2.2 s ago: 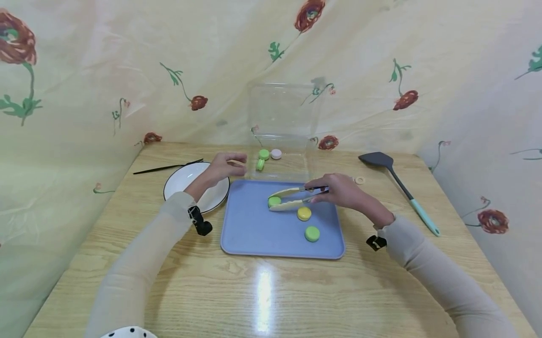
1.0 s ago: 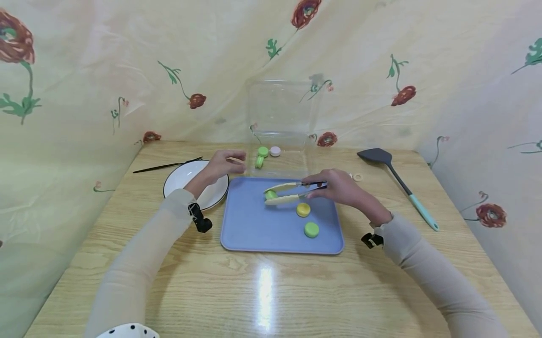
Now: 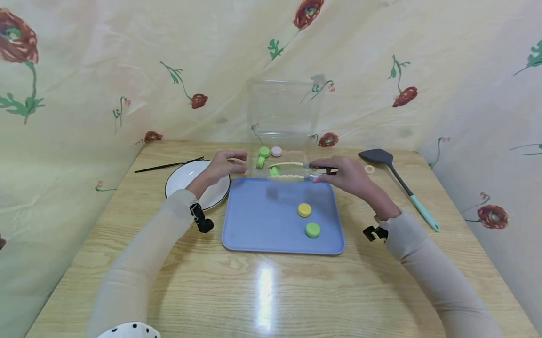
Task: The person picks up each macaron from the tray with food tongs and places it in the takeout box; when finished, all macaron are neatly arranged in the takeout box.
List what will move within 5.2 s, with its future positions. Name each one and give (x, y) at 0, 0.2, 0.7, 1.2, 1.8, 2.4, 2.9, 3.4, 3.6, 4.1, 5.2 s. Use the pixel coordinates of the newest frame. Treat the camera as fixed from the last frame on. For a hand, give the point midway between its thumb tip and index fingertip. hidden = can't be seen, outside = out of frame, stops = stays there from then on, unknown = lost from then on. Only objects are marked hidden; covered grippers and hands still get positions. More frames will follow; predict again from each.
cream-tipped food tongs: (305, 171) (308, 164) (311, 155) (308, 154) (302, 155) (300, 157) (299, 158) (301, 157) (304, 157) (319, 164) (336, 195)
green macaron: (274, 171) (277, 162) (281, 153) (280, 152) (275, 155) (273, 158) stops
right hand: (321, 173) (323, 166) (325, 158) (322, 156) (314, 156) (309, 159) (308, 158) (311, 157) (314, 157) (334, 164) (350, 195)

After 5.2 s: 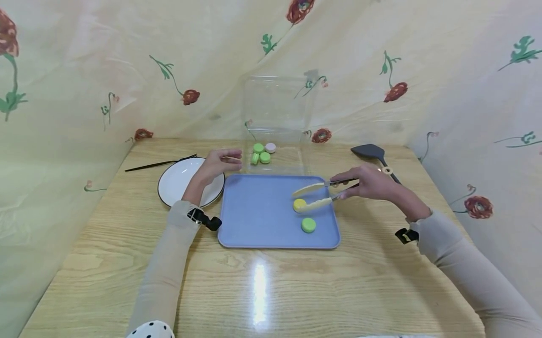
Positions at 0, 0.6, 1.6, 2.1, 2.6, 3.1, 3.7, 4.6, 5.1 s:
cream-tipped food tongs: (331, 191) (333, 191) (331, 191) (329, 187) (323, 179) (320, 168) (318, 152) (314, 143) (311, 143)
yellow macaron: (300, 205) (300, 204) (298, 201) (295, 197) (288, 187) (282, 171) (283, 148) (283, 141) (283, 143)
right hand: (344, 190) (344, 191) (344, 190) (342, 186) (336, 179) (333, 168) (334, 153) (326, 143) (322, 143)

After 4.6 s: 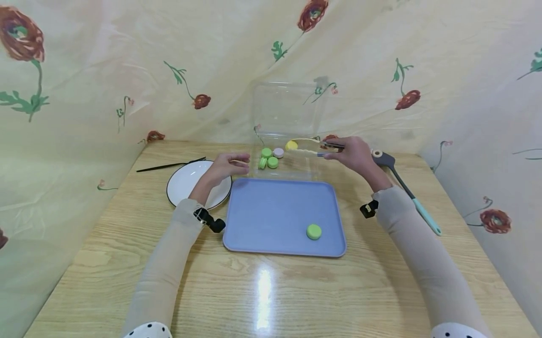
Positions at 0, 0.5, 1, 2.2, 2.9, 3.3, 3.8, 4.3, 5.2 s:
cream-tipped food tongs: (322, 148) (320, 148) (318, 150) (319, 150) (332, 166) (341, 186) (343, 201) (345, 212) (345, 214)
yellow macaron: (291, 146) (291, 148) (295, 153) (298, 157) stops
right hand: (335, 149) (331, 149) (329, 150) (332, 149) (343, 168) (352, 187) (352, 202) (354, 211) (354, 213)

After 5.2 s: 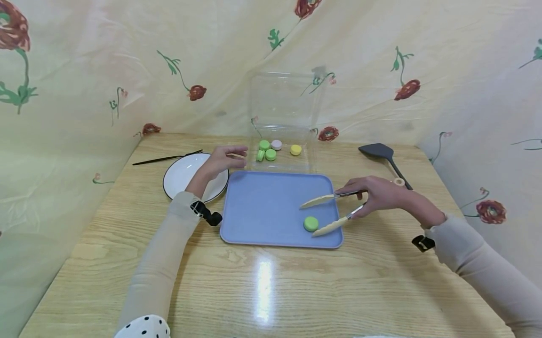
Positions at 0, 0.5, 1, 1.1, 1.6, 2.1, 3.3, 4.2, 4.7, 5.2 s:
cream-tipped food tongs: (342, 207) (341, 206) (339, 203) (339, 202) (339, 201) (338, 200) (335, 185) (330, 160) (326, 150) (319, 148)
green macaron: (311, 223) (311, 223) (309, 218) (308, 215) (308, 214) (307, 213) (301, 195) (292, 161) (293, 147) (289, 146)
right hand: (351, 206) (350, 205) (351, 203) (351, 203) (351, 201) (350, 200) (346, 187) (341, 161) (338, 150) (329, 149)

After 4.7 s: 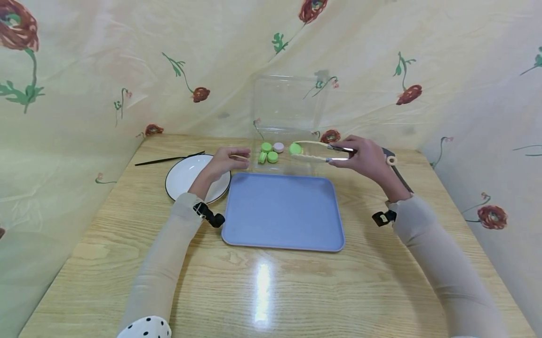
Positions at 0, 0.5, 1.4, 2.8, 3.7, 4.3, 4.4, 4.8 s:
cream-tipped food tongs: (329, 153) (322, 151) (318, 153) (317, 151) (323, 151) (342, 147) (348, 148) (361, 152)
right hand: (340, 153) (331, 152) (327, 153) (326, 152) (333, 151) (352, 147) (359, 148) (372, 153)

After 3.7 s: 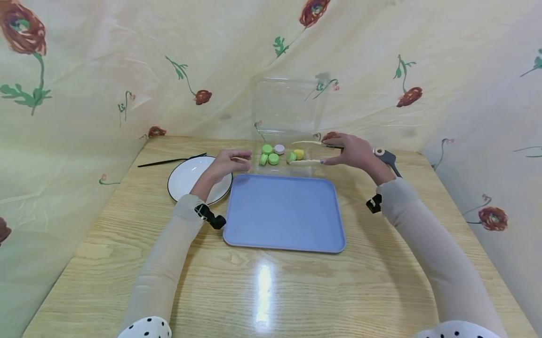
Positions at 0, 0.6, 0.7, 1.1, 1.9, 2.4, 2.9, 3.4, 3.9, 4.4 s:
cream-tipped food tongs: (324, 153) (343, 148) (349, 149) (361, 154) (363, 162) (361, 164) (360, 166) (358, 166) stops
right hand: (333, 152) (352, 148) (359, 150) (373, 155) (375, 164) (373, 165) (370, 165) (370, 166) (369, 165) (355, 121)

